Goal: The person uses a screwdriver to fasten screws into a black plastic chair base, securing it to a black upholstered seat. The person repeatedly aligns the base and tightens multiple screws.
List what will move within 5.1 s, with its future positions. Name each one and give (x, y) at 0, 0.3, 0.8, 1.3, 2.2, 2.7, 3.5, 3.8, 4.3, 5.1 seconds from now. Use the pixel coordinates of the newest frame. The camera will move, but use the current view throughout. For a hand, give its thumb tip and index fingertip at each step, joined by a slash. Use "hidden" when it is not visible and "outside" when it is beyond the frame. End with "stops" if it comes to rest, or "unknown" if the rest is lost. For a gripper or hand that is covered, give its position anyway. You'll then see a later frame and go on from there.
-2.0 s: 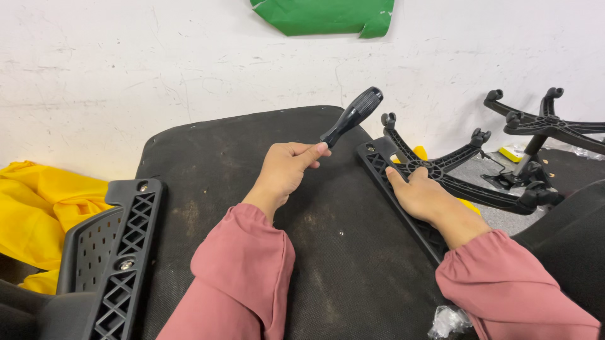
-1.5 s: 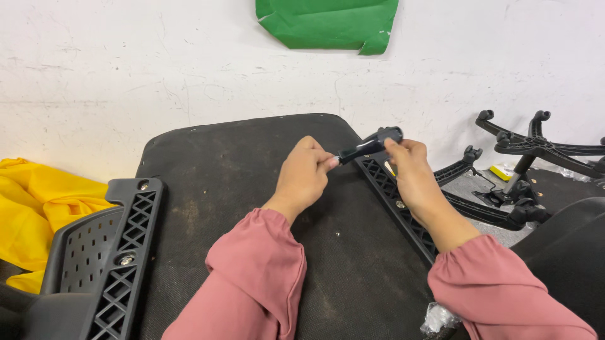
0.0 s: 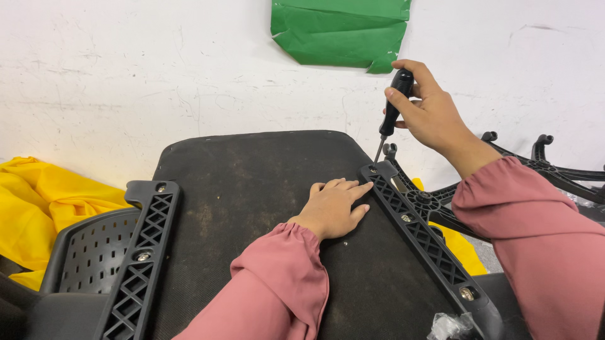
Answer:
black-handled screwdriver: (390, 116) (384, 117) (375, 120) (377, 122) (371, 124) (376, 122) (394, 115) (385, 116) stops
right hand: (391, 95)/(395, 67) (381, 90)/(380, 68) (363, 99)/(366, 75) (366, 100)/(373, 75) (359, 97)/(354, 85) (365, 90)/(366, 77) (406, 81)/(394, 69) (389, 88)/(375, 72) (380, 93)/(372, 76) (379, 92)/(384, 75)

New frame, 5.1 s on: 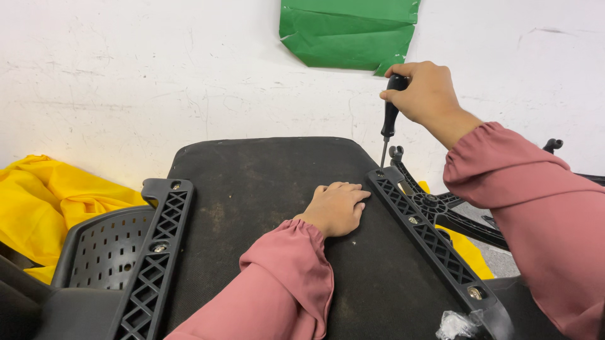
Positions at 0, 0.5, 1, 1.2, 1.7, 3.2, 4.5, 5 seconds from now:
black-handled screwdriver: (389, 122) (399, 123) (415, 148) (411, 164) (413, 171) (419, 173) (458, 166) (449, 173)
left hand: (360, 207)/(366, 194) (358, 207)/(364, 194) (353, 173)/(348, 167) (352, 170)/(351, 167) (351, 166)/(353, 167) (342, 162)/(348, 163) (412, 230)/(404, 215) (409, 228)/(406, 216)
right hand: (384, 95)/(388, 79) (400, 95)/(410, 71) (461, 131)/(455, 131) (451, 153)/(442, 157) (451, 162)/(440, 169) (457, 165)/(445, 174) (483, 136)/(492, 100) (472, 152)/(477, 112)

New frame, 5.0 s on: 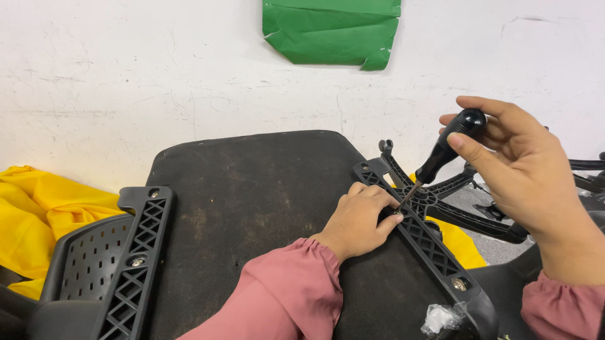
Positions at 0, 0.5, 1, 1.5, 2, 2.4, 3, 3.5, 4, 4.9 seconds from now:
black-handled screwdriver: (434, 164) (436, 164) (433, 164) (425, 158) (422, 154) (420, 154) (422, 155) (434, 154) (439, 159) (427, 155)
left hand: (399, 221)/(396, 208) (381, 216)/(399, 209) (383, 217)/(400, 208) (375, 220)/(399, 206) (375, 220)/(398, 207) (378, 219)/(399, 206) (381, 219)/(398, 206) (393, 227)/(400, 211) (380, 226)/(400, 210) (374, 223)/(400, 210)
right hand: (456, 142)/(459, 102) (460, 141)/(460, 103) (455, 139)/(453, 102) (443, 133)/(434, 93) (439, 129)/(429, 92) (422, 135)/(425, 93) (433, 115)/(429, 94) (450, 98)/(456, 94) (454, 75)/(458, 92) (440, 75)/(459, 100)

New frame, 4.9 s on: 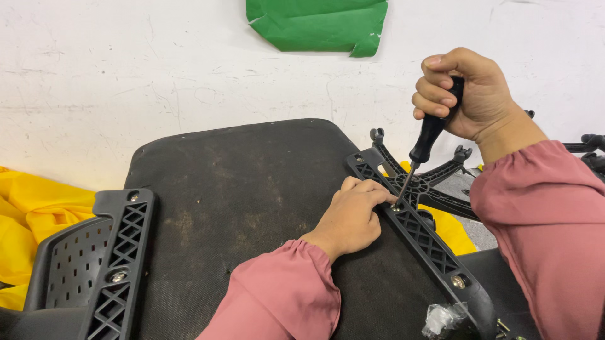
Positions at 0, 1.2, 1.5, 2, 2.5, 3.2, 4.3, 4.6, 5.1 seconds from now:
black-handled screwdriver: (423, 144) (404, 149) (407, 148) (404, 148) (411, 146) (408, 145) (403, 148) (419, 146) (413, 149)
left hand: (369, 216)/(396, 202) (365, 214)/(392, 194) (365, 214)/(391, 194) (366, 214)/(392, 194) (367, 215)/(393, 193) (367, 218)/(394, 194) (368, 218)/(393, 192) (368, 217)/(396, 194) (386, 203)/(397, 193)
right hand: (436, 59)/(457, 85) (391, 61)/(407, 95) (395, 56)/(408, 97) (395, 55)/(403, 98) (414, 50)/(410, 93) (395, 62)/(395, 94) (398, 50)/(396, 94) (442, 44)/(426, 86) (402, 74)/(379, 65)

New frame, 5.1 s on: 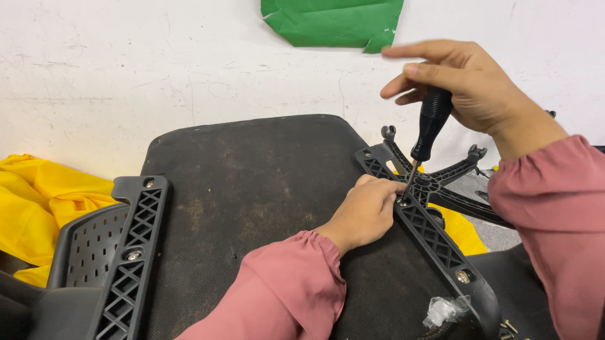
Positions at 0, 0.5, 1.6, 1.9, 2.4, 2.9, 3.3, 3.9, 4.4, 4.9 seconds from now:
black-handled screwdriver: (425, 142) (426, 139) (409, 136) (420, 119) (362, 133) (322, 180) (324, 176) (324, 181) (332, 177) (310, 180)
black upholstered chair seat with plastic brackets: (286, 230) (286, 230) (286, 230) (286, 230) (286, 230) (286, 230) (286, 230) (293, 240) (292, 233) (279, 242)
left hand: (396, 197)/(407, 186) (415, 186)/(413, 188) (405, 181)/(412, 186) (406, 177)/(408, 171) (292, 130)/(290, 130) (261, 142)/(264, 146) (93, 177)/(111, 192) (149, 223)/(157, 233) (159, 196)/(168, 211) (165, 245)/(172, 243)
right hand: (416, 66)/(393, 58) (438, 56)/(446, 97) (389, 56)/(397, 86) (410, 29)/(416, 57) (412, 111)/(402, 120) (325, 204)/(340, 193) (324, 195)/(340, 185) (326, 203)/(339, 200) (332, 198)/(344, 195) (321, 195)/(332, 175)

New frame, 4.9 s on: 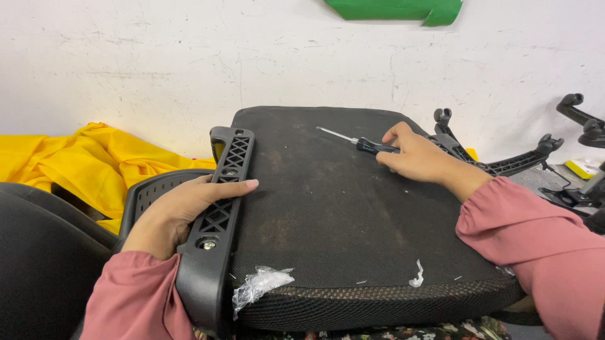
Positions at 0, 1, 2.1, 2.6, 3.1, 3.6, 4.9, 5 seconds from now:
black-handled screwdriver: (366, 145) (271, 110) (268, 110) (268, 104) (262, 106) (243, 100) (232, 95) (232, 96)
left hand: (250, 183)/(249, 188) (225, 182)/(213, 178) (225, 176)/(245, 159) (227, 182)/(242, 164) (228, 182)/(243, 165) (250, 143)/(247, 146) (242, 117)/(234, 110) (238, 113)/(232, 106)
right hand: (378, 158)/(387, 142) (283, 85)/(297, 27) (264, 94)/(264, 49) (267, 84)/(265, 36) (255, 84)/(250, 37) (240, 61)/(222, 24) (222, 72)/(194, 11) (223, 73)/(194, 13)

